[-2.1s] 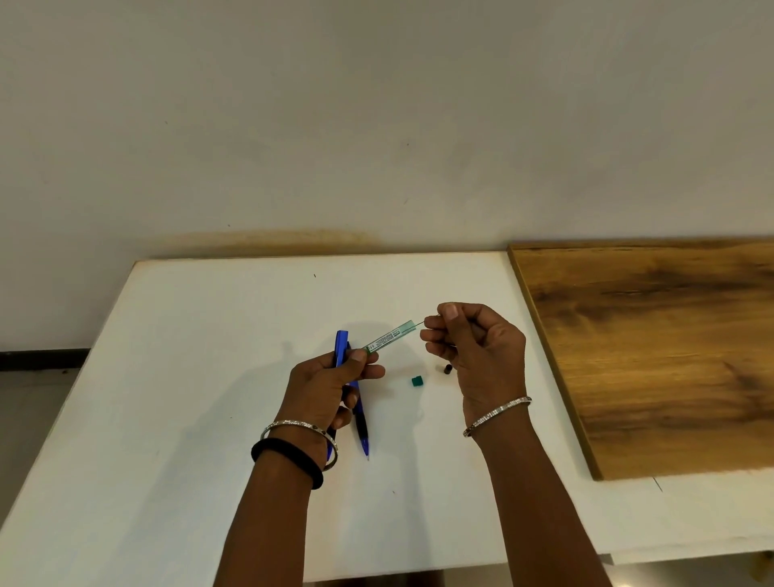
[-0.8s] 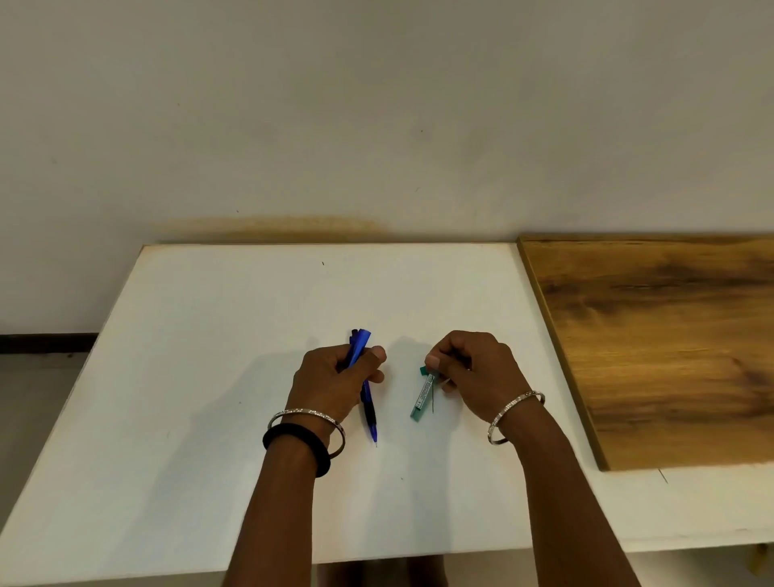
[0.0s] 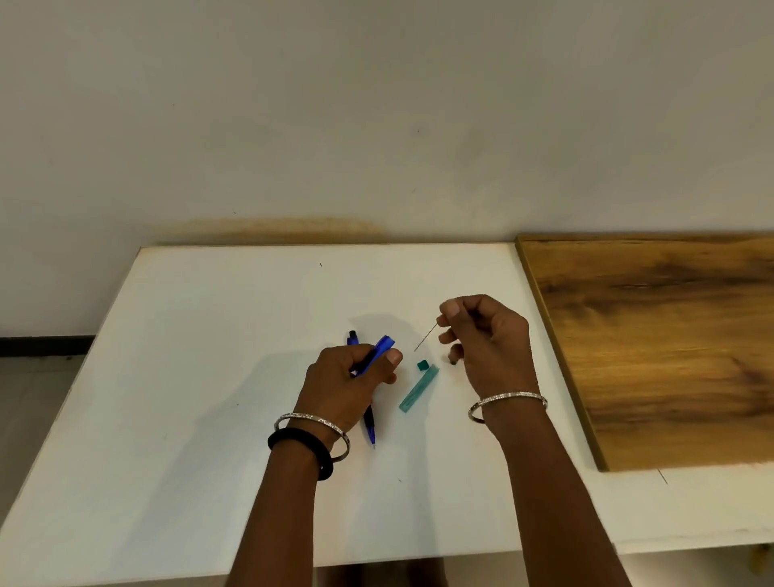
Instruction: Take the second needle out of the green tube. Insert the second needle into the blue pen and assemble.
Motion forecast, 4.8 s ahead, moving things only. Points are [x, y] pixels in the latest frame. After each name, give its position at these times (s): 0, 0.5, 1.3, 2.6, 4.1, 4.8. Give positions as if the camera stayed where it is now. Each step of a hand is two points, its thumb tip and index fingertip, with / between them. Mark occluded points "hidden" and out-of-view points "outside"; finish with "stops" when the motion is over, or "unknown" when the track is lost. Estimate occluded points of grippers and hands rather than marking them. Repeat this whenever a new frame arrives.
blue mechanical pencil: [356, 375] [365, 374] [367, 369] [374, 364] stops
thin pencil lead (needle): [427, 335] [421, 329] [411, 330] hidden hidden hidden
tiny white eraser plug: hidden hidden [466, 359] hidden hidden [417, 333]
left hand: [395, 347]/[397, 363] [408, 352]/[410, 354] [407, 345]/[413, 347] [408, 342]/[421, 335] [413, 354]/[410, 355] [408, 341]/[404, 339]
right hand: [449, 301]/[444, 307] [448, 295]/[440, 299] [469, 341]/[469, 334] [480, 346]/[479, 339] [424, 356]/[431, 346] [428, 345]/[421, 331]

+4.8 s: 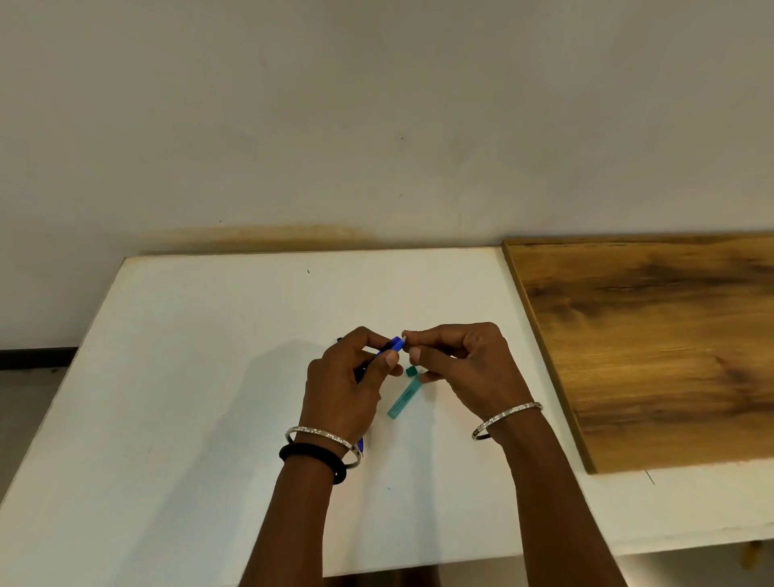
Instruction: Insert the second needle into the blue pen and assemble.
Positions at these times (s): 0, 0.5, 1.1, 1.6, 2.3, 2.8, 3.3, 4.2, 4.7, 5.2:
blue mechanical pencil: [360, 373] [362, 372] [362, 373] [365, 374] [425, 343] [487, 363] [486, 358] stops
small black pencil cap: [443, 364] [443, 364] [414, 333] [409, 342] [488, 308] [550, 338] [550, 337] [556, 329] stops
left hand: [395, 347]/[391, 345] [391, 343]/[391, 344] [395, 349]/[396, 346] [400, 351]/[397, 346] [398, 358]/[408, 356] [421, 387]/[435, 382] [415, 377]/[431, 371] stops
right hand: [415, 350]/[408, 337] [432, 367]/[440, 347] [415, 340]/[418, 323] [414, 346]/[410, 335] [496, 293]/[472, 298] [531, 319]/[529, 337] [525, 319]/[527, 320] [533, 307]/[528, 308] [525, 308]/[528, 310] [537, 304]/[523, 309]

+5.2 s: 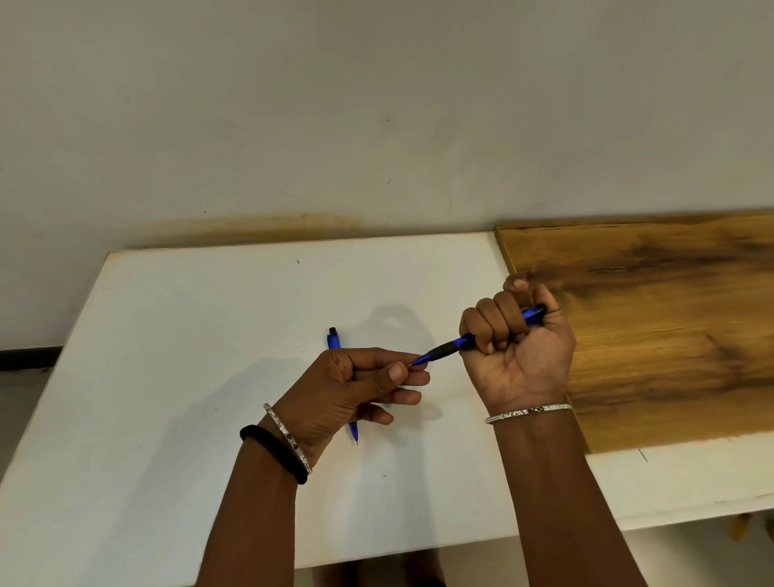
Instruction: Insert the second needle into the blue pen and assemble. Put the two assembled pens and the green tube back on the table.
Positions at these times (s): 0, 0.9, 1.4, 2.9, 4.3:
blue mechanical pencil: [478, 339] [416, 330] [345, 348] [343, 376] [356, 382]
blue mechanical pencil: [335, 344] [335, 344] [335, 344] [318, 380] [328, 349]
small black pencil cap: [542, 310] [462, 289] [349, 305] [354, 323] [358, 322]
left hand: [403, 361]/[421, 356] [321, 334]/[328, 335] [337, 357]/[330, 360] [344, 363]/[333, 358] [327, 354]/[330, 353]
right hand: [529, 287]/[514, 292] [429, 298]/[423, 302] [361, 341]/[365, 328] [350, 361]/[378, 360] [373, 339]/[392, 348]

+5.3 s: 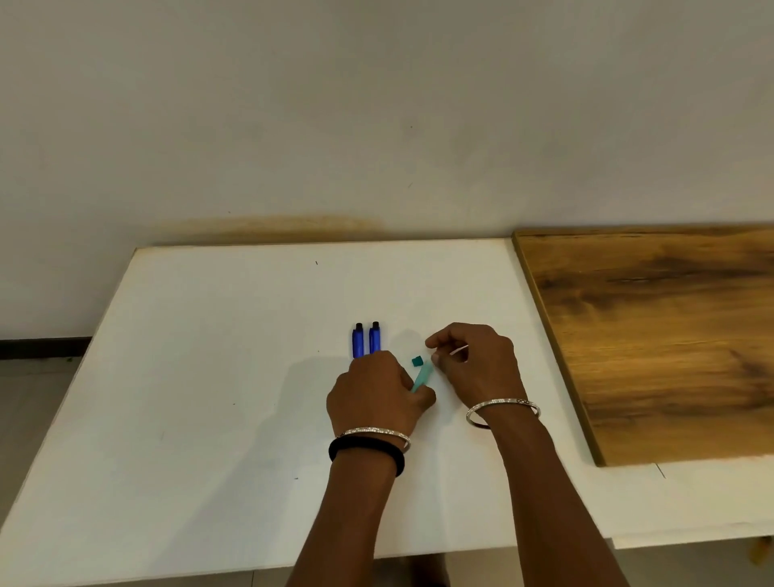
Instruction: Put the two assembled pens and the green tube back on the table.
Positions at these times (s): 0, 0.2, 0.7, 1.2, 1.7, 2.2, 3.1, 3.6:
translucent green tube: [421, 380] [403, 357] [395, 326] [399, 330] [402, 335] [402, 336] [407, 372] [403, 375]
small green tube cap: [417, 361] [419, 359] [421, 338] [424, 313] [420, 322] [417, 324] [413, 341] [396, 349]
left hand: [432, 381]/[406, 381] [411, 363]/[393, 370] [402, 333]/[390, 326] [392, 333]/[389, 322] [393, 340]/[393, 330] [397, 344]/[396, 333] [352, 346]/[355, 343] [350, 347]/[349, 344]
right hand: [437, 351]/[432, 342] [419, 357]/[417, 346] [436, 325]/[436, 320] [429, 323]/[426, 305] [428, 324]/[423, 313] [417, 327]/[416, 320] [411, 347]/[409, 323] [415, 353]/[406, 339]

